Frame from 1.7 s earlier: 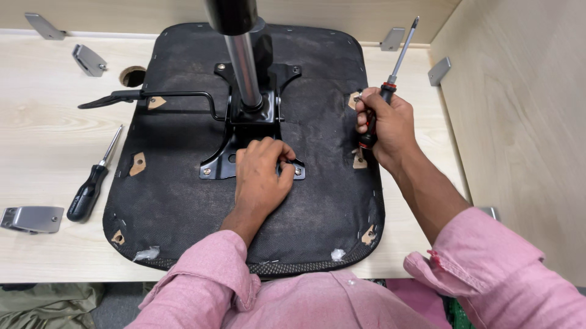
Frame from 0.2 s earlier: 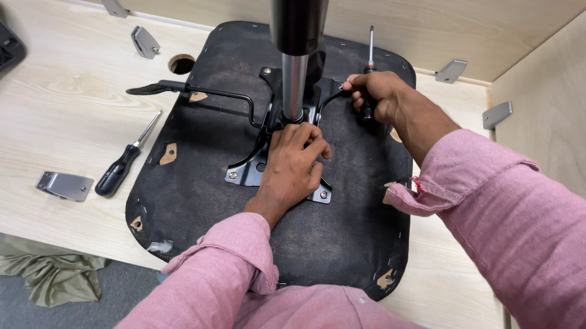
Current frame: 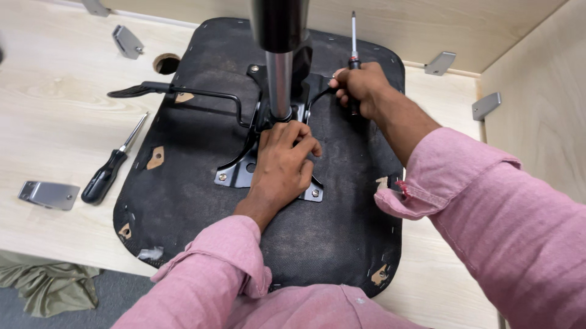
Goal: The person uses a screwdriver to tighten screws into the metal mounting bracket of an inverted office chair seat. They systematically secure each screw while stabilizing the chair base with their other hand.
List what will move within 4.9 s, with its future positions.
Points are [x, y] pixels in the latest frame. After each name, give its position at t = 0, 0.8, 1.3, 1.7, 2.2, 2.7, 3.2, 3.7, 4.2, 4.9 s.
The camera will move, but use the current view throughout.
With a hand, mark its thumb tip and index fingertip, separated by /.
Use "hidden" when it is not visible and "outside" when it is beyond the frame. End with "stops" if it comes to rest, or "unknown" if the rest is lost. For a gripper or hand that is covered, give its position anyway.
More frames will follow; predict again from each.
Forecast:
red and black screwdriver: [354, 63] [336, 63] [338, 62] [336, 63] [337, 62] [336, 63] [336, 64] [335, 68] [336, 64] [337, 61]
right hand: [339, 75]/[336, 78] [330, 78]/[335, 78] [322, 81]/[338, 83] [327, 81]/[333, 79] [320, 81]/[337, 85] [325, 82]/[334, 83] [325, 82]/[338, 84] [328, 85]/[331, 81] [324, 84]/[335, 75] [325, 81]/[341, 88]

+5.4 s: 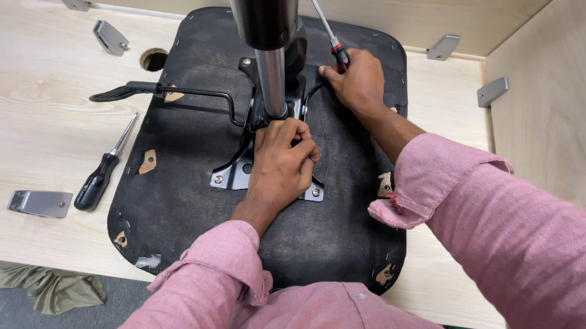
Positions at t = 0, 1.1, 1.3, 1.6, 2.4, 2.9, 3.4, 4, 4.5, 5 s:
red and black screwdriver: [337, 48] [336, 47] [338, 47] [340, 46] [334, 51] [337, 52] [341, 50] [340, 50] [355, 61] [394, 49]
right hand: [324, 73]/[340, 78] [317, 75]/[339, 78] [325, 71]/[336, 71] [319, 75]/[340, 72] [325, 73]/[334, 72] [326, 73]/[335, 70] [327, 74]/[337, 78] [326, 74]/[339, 81] [348, 92]/[356, 56] [417, 20]/[449, 2]

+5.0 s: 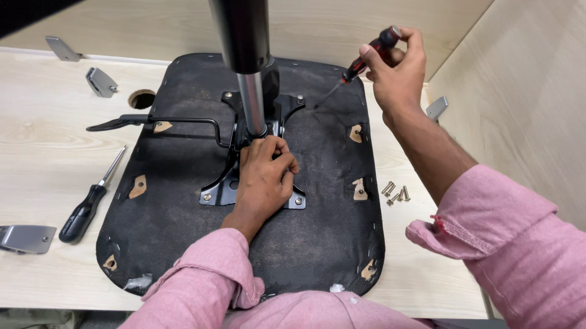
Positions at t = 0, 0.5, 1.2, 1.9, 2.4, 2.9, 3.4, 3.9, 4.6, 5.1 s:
red and black screwdriver: [352, 73] [342, 64] [335, 69] [337, 71] [325, 72] [320, 65] [314, 52] [313, 54] stops
left hand: [289, 172]/[292, 174] [291, 173]/[292, 175] [290, 173]/[292, 175] [291, 173]/[292, 175] [318, 147]/[308, 115] [319, 105]/[289, 94] [326, 118]/[289, 91] [327, 121]/[288, 95] stops
right hand: [366, 50]/[388, 36] [360, 41]/[381, 30] [349, 48]/[368, 35] [354, 49]/[374, 35] [343, 62]/[341, 32] [319, 41]/[327, 10] [311, 13]/outside [309, 9]/outside [314, 29]/outside [312, 14]/outside

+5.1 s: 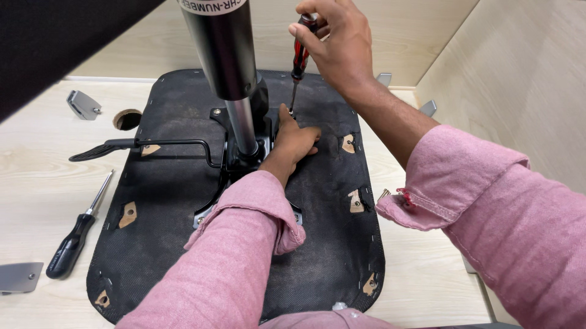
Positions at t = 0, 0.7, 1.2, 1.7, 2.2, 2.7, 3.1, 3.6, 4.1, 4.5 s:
right hand: [294, 26]/[302, 11] [310, 21]/[307, 9] [301, 27]/[302, 12] [304, 23]/[308, 16] [303, 23]/[315, 13] [306, 27]/[317, 15] [308, 26]/[325, 26] [311, 32]/[318, 33] [300, 30]/[308, 19] [314, 30]/[320, 24]

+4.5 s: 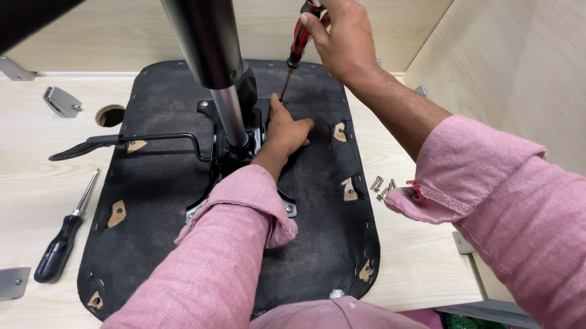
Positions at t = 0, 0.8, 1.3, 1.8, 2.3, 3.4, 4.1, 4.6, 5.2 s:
left hand: [309, 125]/[270, 95] [309, 125]/[272, 95] [309, 124]/[272, 94] [310, 124]/[272, 94] [310, 125]/[272, 95] [309, 123]/[269, 97] [305, 118]/[267, 95] [303, 114]/[267, 95] [303, 110]/[265, 95]
right hand: [305, 15]/[312, 8] [291, 14]/[299, 11] [297, 10]/[310, 8] [293, 13]/[308, 10] [294, 17]/[305, 9] [306, 8]/outside [302, 11]/outside [303, 15]/[296, 2] [297, 18]/outside

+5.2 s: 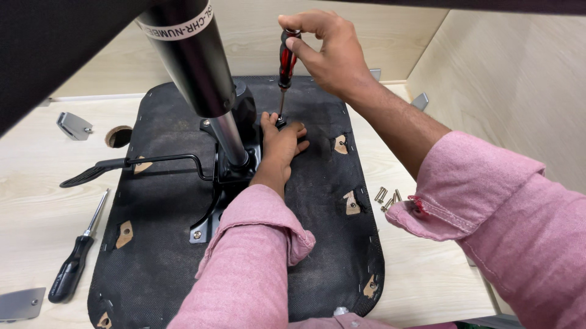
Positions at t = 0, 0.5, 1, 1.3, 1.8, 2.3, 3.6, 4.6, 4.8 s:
left hand: [301, 126]/[264, 112] [299, 123]/[265, 113] [298, 125]/[266, 112] [298, 127]/[262, 114] [298, 130]/[262, 113] [299, 132]/[263, 112] [304, 137]/[268, 112] stops
right hand: [291, 41]/[284, 22] [287, 49]/[277, 21] [293, 44]/[286, 20] [300, 46]/[304, 28] [292, 41]/[297, 23] [287, 39]/[293, 27] [289, 34]/[297, 26] [280, 26]/[293, 25] [282, 31]/[281, 27]

